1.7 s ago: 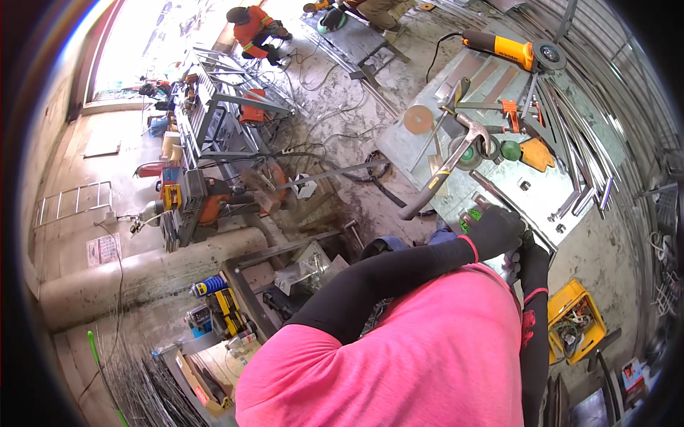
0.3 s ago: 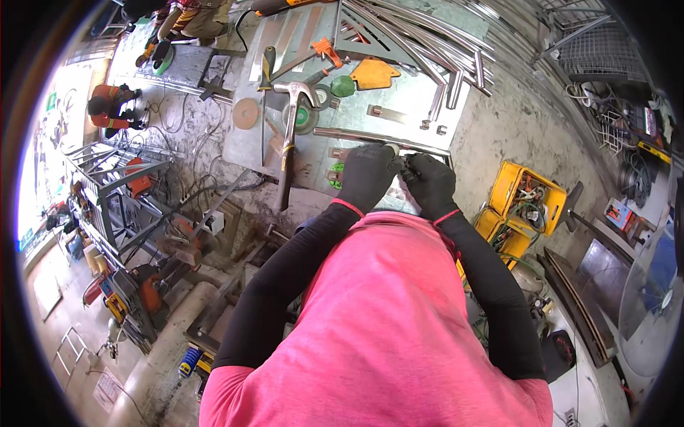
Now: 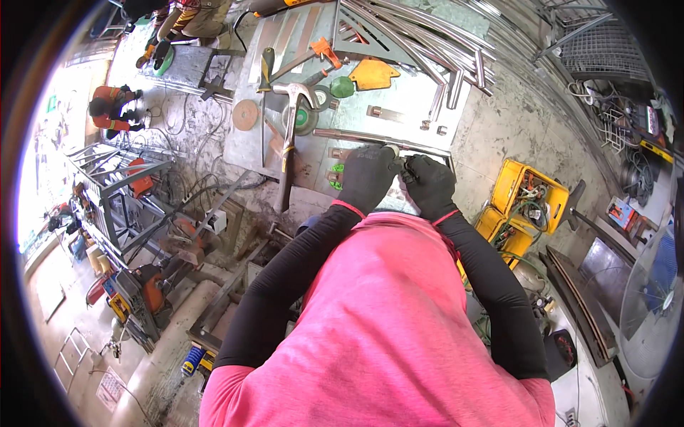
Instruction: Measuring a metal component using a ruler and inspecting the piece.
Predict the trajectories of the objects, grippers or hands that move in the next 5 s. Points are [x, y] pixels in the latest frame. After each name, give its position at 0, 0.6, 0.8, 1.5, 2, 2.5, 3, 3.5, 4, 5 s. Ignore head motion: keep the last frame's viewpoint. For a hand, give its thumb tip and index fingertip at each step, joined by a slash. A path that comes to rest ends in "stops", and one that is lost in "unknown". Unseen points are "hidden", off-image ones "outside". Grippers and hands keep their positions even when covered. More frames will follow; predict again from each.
flat steel bracket with short tube sleeves: hidden hidden hidden hidden hidden [376, 160] [376, 160] [376, 160] [376, 160] [397, 171]
steel ruler: hidden [406, 186] [405, 188] [410, 192] [409, 194] [421, 192] [430, 214] [430, 214] [430, 211] hidden
left hand: [400, 163]/[390, 157] [389, 164]/[384, 154] [387, 165]/[382, 158] [388, 162]/[384, 158] [389, 162]/[386, 159] [388, 164]/[380, 155] [340, 152]/[329, 154] [354, 154]/[341, 154] [357, 155]/[342, 157] [372, 155]/[362, 143]
right hand: [404, 170]/[409, 168] [411, 169]/[420, 161] [407, 166]/[413, 155] [404, 162]/[415, 166] [405, 169]/[414, 170] [434, 170]/[438, 168] [435, 184]/[429, 186] [436, 183]/[431, 189] [440, 178]/[436, 177] [431, 164]/[431, 144]

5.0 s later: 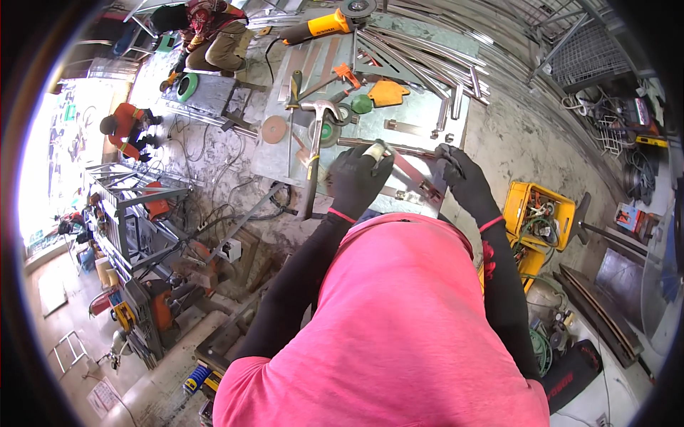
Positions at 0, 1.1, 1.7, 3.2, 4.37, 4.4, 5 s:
flat steel bracket with short tube sleeves: [413, 174] [449, 152] [434, 193] [428, 213] [433, 171] stops
left hand: [390, 159]/[380, 150] [406, 177]/[400, 149] [385, 194]/[398, 161] [431, 237]/[444, 189] [433, 190]/[414, 190] [432, 190]/[413, 191] [427, 189]/[419, 184]
right hand: [442, 166]/[440, 151] [461, 155]/[447, 138] [481, 186]/[448, 179] [431, 233]/[425, 194] [453, 187]/[425, 168] [453, 187]/[424, 169] [444, 184]/[419, 167]

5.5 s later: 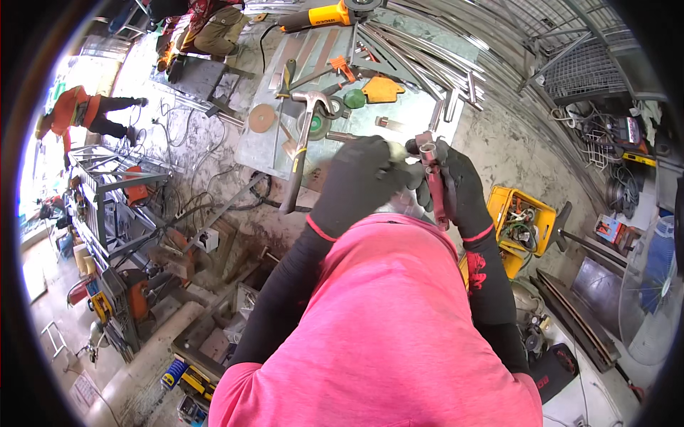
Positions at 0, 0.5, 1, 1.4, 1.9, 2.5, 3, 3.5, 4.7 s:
flat steel bracket with short tube sleeves: [434, 181] [417, 169] [412, 171] [410, 169] [433, 128] [415, 122] [411, 122] [410, 123] [405, 125]
left hand: [409, 172]/[398, 155] [380, 131]/[396, 133] [392, 140]/[401, 136] [397, 138]/[410, 135] [375, 138]/[392, 139] [362, 121]/[371, 115] [359, 119]/[369, 115] [358, 118]/[367, 115] [353, 121]/[361, 116]
right hand: [437, 158]/[422, 156] [435, 131]/[404, 148] [434, 126]/[397, 144] [421, 134]/[404, 144] [494, 132]/[473, 106] [469, 138]/[453, 126] [466, 137]/[445, 127] [464, 137]/[447, 130] [477, 134]/[444, 132]

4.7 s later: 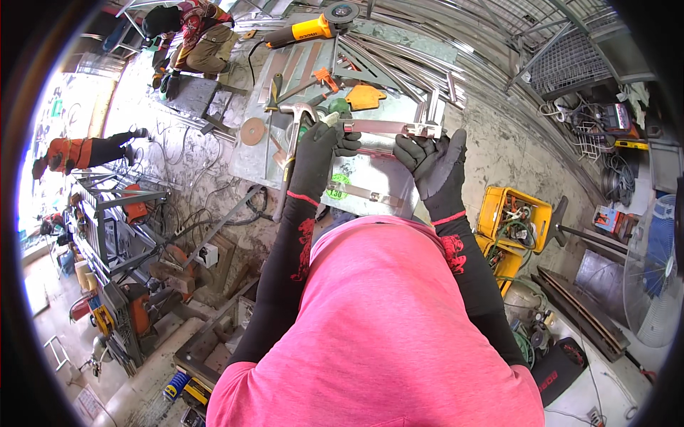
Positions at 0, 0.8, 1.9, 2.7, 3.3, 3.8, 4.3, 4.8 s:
flat steel bracket with short tube sleeves: [388, 128] [383, 136] [374, 140] [355, 154] [366, 135] [371, 131] [366, 128] [375, 155]
left hand: [338, 127]/[346, 122] [339, 134]/[346, 119] [331, 137]/[339, 123] [291, 111]/[330, 99] [321, 84]/[343, 74] [331, 76]/[350, 69] [337, 71]/[355, 68] [363, 86]/[388, 94]
right hand: [459, 131]/[427, 132] [436, 134]/[418, 137] [431, 131]/[416, 141] [404, 136]/[386, 161] [394, 133]/[380, 143] [400, 130]/[388, 140] [395, 134]/[387, 133] [393, 156]/[374, 166]

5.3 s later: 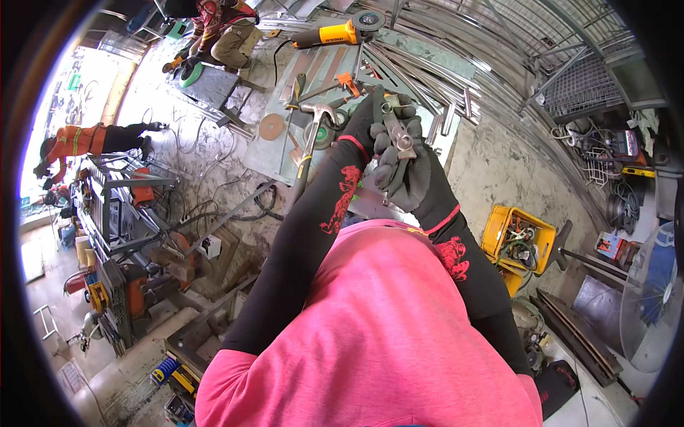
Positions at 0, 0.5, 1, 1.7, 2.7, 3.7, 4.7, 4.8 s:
flat steel bracket with short tube sleeves: [398, 130] [407, 119] [409, 119] [405, 123] [447, 165] [443, 162] stops
left hand: [375, 88]/[404, 101] [379, 81]/[413, 97] [379, 80]/[413, 96] [381, 79]/[418, 98] [399, 179]/[399, 150] [390, 171]/[393, 148] [385, 168]/[386, 144] [385, 167]/[387, 143]
right hand: [417, 125]/[386, 128] [425, 110]/[406, 116] [428, 110]/[406, 114] [427, 117]/[389, 122] [451, 171]/[436, 156] [442, 172]/[430, 153] stops

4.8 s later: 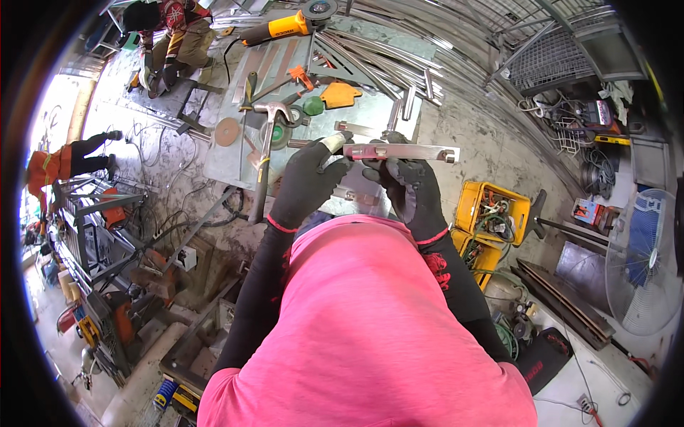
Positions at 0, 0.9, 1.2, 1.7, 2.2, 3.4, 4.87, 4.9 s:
flat steel bracket with short tube sleeves: [402, 153] [400, 153] [401, 160] [394, 167] [377, 167] [337, 149] [376, 167] [381, 169]
left hand: [342, 163]/[341, 137] [342, 163]/[344, 140] [336, 138]/[359, 156] [331, 126]/[358, 144] [324, 117]/[344, 142] [289, 99]/[332, 121] [305, 114]/[340, 129] [312, 121]/[341, 139]
right hand: [398, 161]/[388, 139] [406, 162]/[391, 141] [402, 158]/[390, 151] [391, 171]/[385, 164] [385, 186]/[393, 146] [357, 181]/[356, 156] [399, 166]/[379, 180] [410, 167]/[385, 180]

